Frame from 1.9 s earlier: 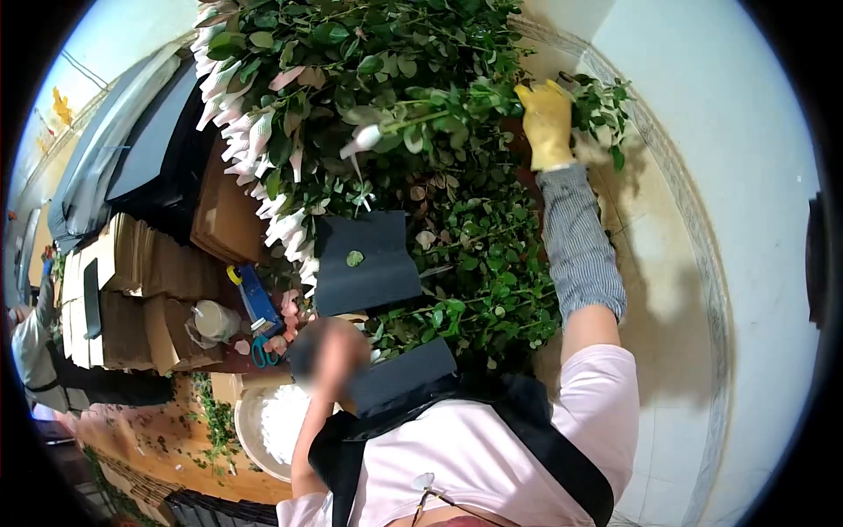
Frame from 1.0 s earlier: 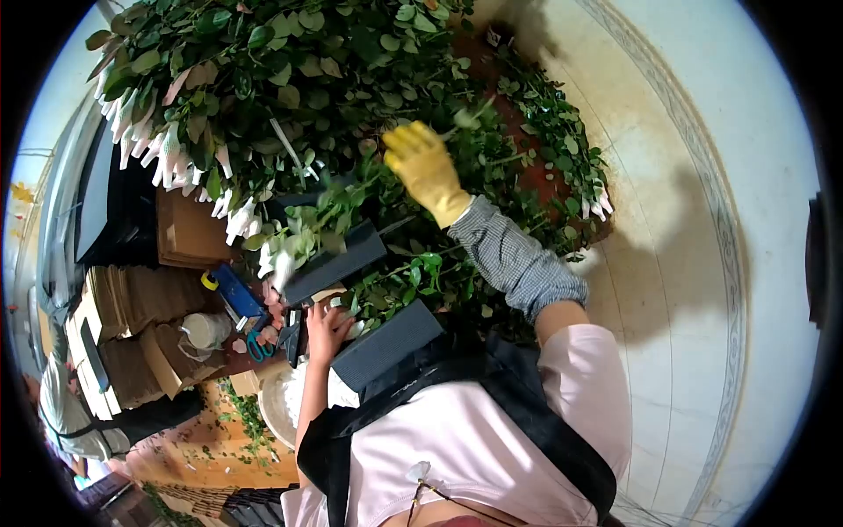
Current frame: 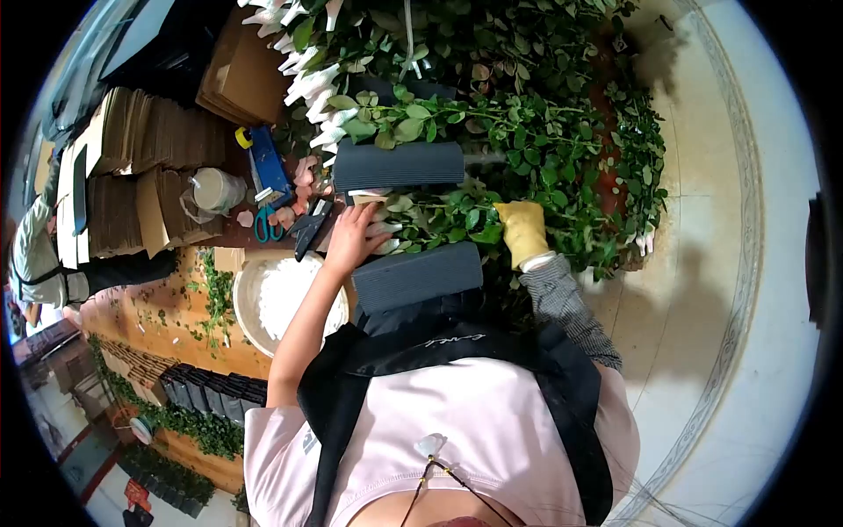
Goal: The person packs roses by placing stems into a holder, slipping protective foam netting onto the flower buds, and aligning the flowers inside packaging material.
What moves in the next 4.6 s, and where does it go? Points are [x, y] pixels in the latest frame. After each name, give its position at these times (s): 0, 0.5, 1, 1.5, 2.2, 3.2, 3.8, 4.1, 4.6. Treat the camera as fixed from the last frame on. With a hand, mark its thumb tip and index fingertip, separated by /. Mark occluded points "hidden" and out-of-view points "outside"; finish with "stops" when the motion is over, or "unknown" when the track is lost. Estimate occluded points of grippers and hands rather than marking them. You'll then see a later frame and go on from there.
rose with white bud net: [485, 219] [486, 217] [523, 169] [491, 102] [508, 114] [508, 114] hidden hidden hidden
netted rose with reddish leaves: hidden hidden hidden hidden hidden outside [552, 66] [563, 159] [505, 215]
right hand: [506, 213]/[502, 208] [497, 209]/[493, 194] [548, 162]/[540, 151] [510, 97]/[501, 89] [511, 57]/[503, 28] outside [612, 49]/[603, 23] [629, 136]/[625, 123] [541, 218]/[544, 215]

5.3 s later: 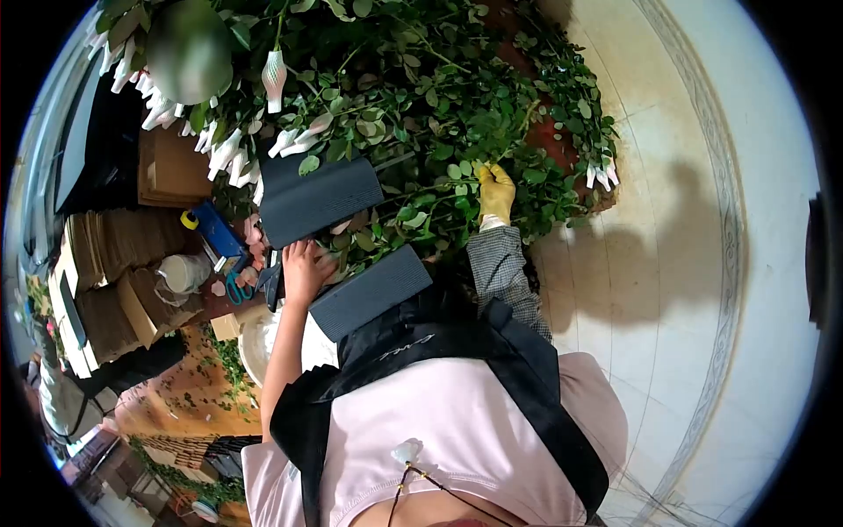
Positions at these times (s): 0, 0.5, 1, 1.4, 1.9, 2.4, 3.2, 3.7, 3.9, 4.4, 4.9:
netted rose with brownish leaves: hidden hidden hidden hidden hidden hidden outside [440, 75] [433, 78] [429, 88] [410, 112]
right hand: [481, 166]/[482, 162] [543, 178]/[545, 174] [575, 223]/[583, 214] [319, 216]/[304, 195] [366, 79]/[360, 67] outside outside [462, 78]/[456, 74] [452, 82]/[441, 73] [423, 80]/[412, 63] [409, 72]/[416, 73]

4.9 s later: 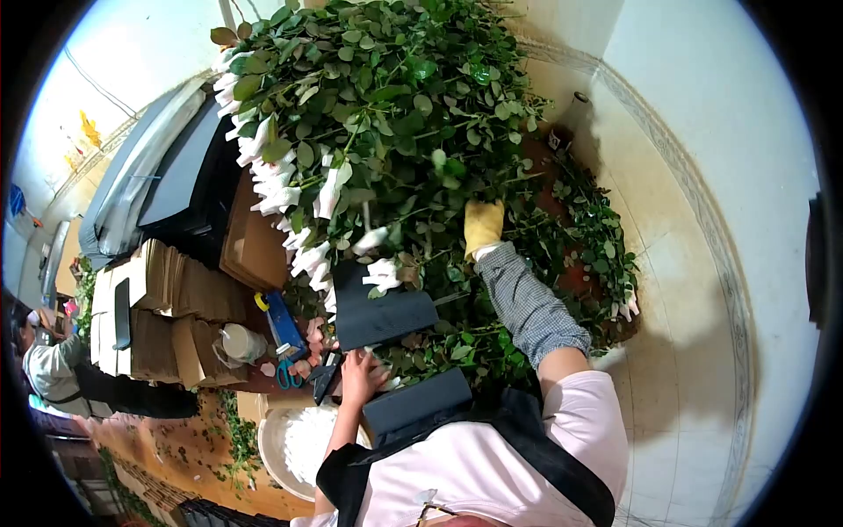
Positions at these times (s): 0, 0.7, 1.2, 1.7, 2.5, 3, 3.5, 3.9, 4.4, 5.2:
rose with white bud net: [461, 221] [443, 240] [445, 236] [469, 225] [467, 249] [465, 240] hidden hidden hidden hidden
long-stemmed pink rose: hidden hidden hidden hidden hidden [387, 70] [468, 71] [460, 321] [460, 338] [441, 351]
left hand: [386, 374]/[373, 357] [386, 374]/[374, 356] [385, 374]/[372, 357] [384, 373]/[372, 358] [386, 374]/[373, 358] [375, 369]/[372, 353] [372, 364]/[367, 356] [376, 358]/[366, 349] [385, 366]/[378, 355] [376, 382]/[369, 391]
right hand: [469, 223]/[475, 224] [432, 224]/[435, 193] [446, 239]/[437, 228] [473, 227]/[467, 213] [466, 247]/[459, 237] [398, 60]/[381, 44] [510, 75]/[489, 59] [484, 331]/[461, 319] [482, 338]/[468, 325] [403, 378]/[408, 372]

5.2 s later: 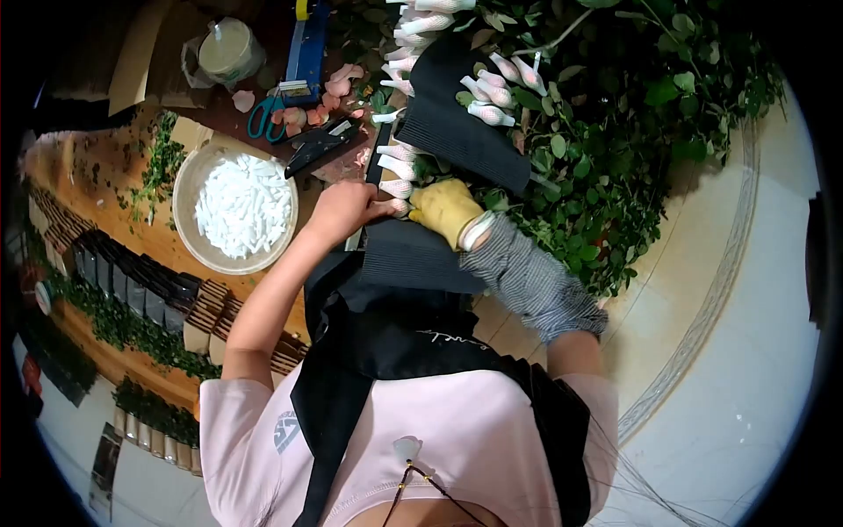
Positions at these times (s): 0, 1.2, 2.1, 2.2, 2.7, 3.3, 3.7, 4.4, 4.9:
bunch of white foam bud nets: [393, 188] [392, 160] [340, 154] [385, 154] [413, 159] [224, 203] hidden hidden hidden
left hand: [389, 202]/[369, 204] [391, 163]/[376, 166] [363, 148]/[355, 155] [397, 153]/[381, 156] [418, 160]/[409, 155] [227, 197]/[226, 198] [378, 166]/[381, 157] [375, 177]/[380, 161] [424, 220]/[406, 208]
right hand: [417, 213]/[424, 206] [420, 185]/[430, 167] [426, 165]/[436, 133] [427, 164]/[437, 136] [438, 163]/[444, 155] [436, 197]/[429, 168] [420, 200]/[426, 188] [407, 219]/[415, 195] [416, 179]/[421, 165]

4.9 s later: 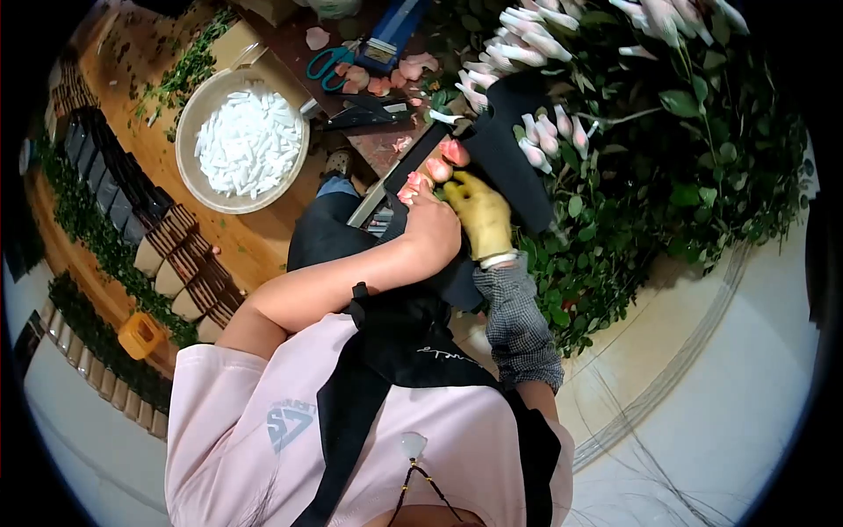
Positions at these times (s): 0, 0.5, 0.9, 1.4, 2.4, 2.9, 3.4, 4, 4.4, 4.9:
black wrapping sheet: [514, 112] [514, 112] [514, 112] [514, 112] [514, 112] [530, 145] [560, 134] [442, 235] [430, 245] [427, 235]
left hand: [442, 224]/[428, 207] [450, 228]/[442, 199] [449, 224]/[441, 202] [456, 212]/[449, 195] [460, 203]/[454, 188] [458, 198]/[453, 186] [458, 194]/[460, 175] [406, 179]/[408, 164] [433, 140]/[431, 115] outside
right hand: [451, 184]/[459, 174] [439, 190]/[441, 164] [451, 191]/[457, 170] [456, 183]/[458, 164] [548, 207]/[566, 184] [602, 249]/[605, 216] [628, 259]/[616, 206] [454, 212]/[467, 172] [443, 213]/[463, 170] [440, 211]/[461, 166]

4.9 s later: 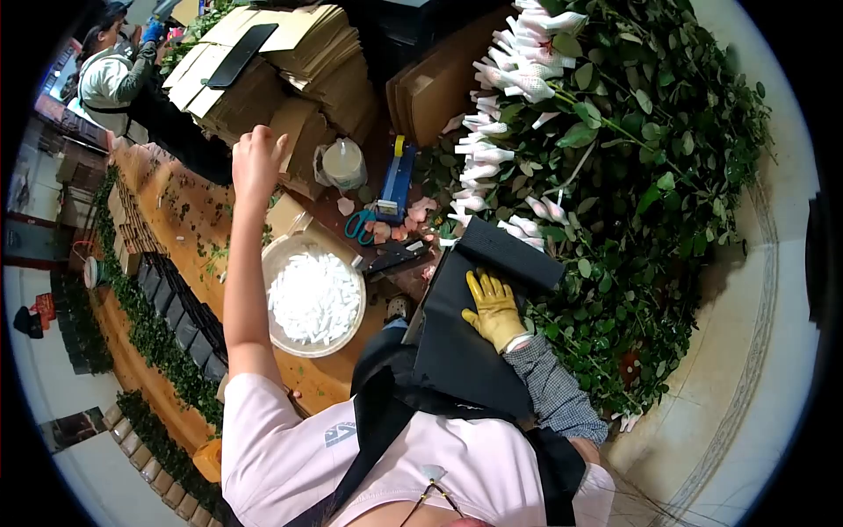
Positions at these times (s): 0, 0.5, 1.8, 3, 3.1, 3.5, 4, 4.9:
rose with white bud net: hidden hidden [607, 269] [613, 265] [613, 269] [604, 257] [566, 365] [562, 364]
black wrapping sheet: [464, 336] [467, 341] [499, 297] [503, 308] stops
small brown cardboard piece: hidden [388, 241] [469, 279] [470, 286] [472, 286] [473, 288] [470, 279] [470, 279]
left hand: [291, 146]/[271, 145] [382, 248]/[369, 206] [458, 309]/[449, 302] [460, 310]/[466, 293] [462, 310]/[467, 293] [465, 311]/[470, 294] [452, 302]/[463, 284] [461, 323]/[457, 308]
right hand: [464, 312]/[470, 273] [465, 313]/[471, 275] [461, 309]/[470, 278] [578, 244]/[587, 225] [575, 254]/[583, 238] [600, 252]/[595, 245] [571, 374]/[565, 369] [611, 321]/[623, 297]

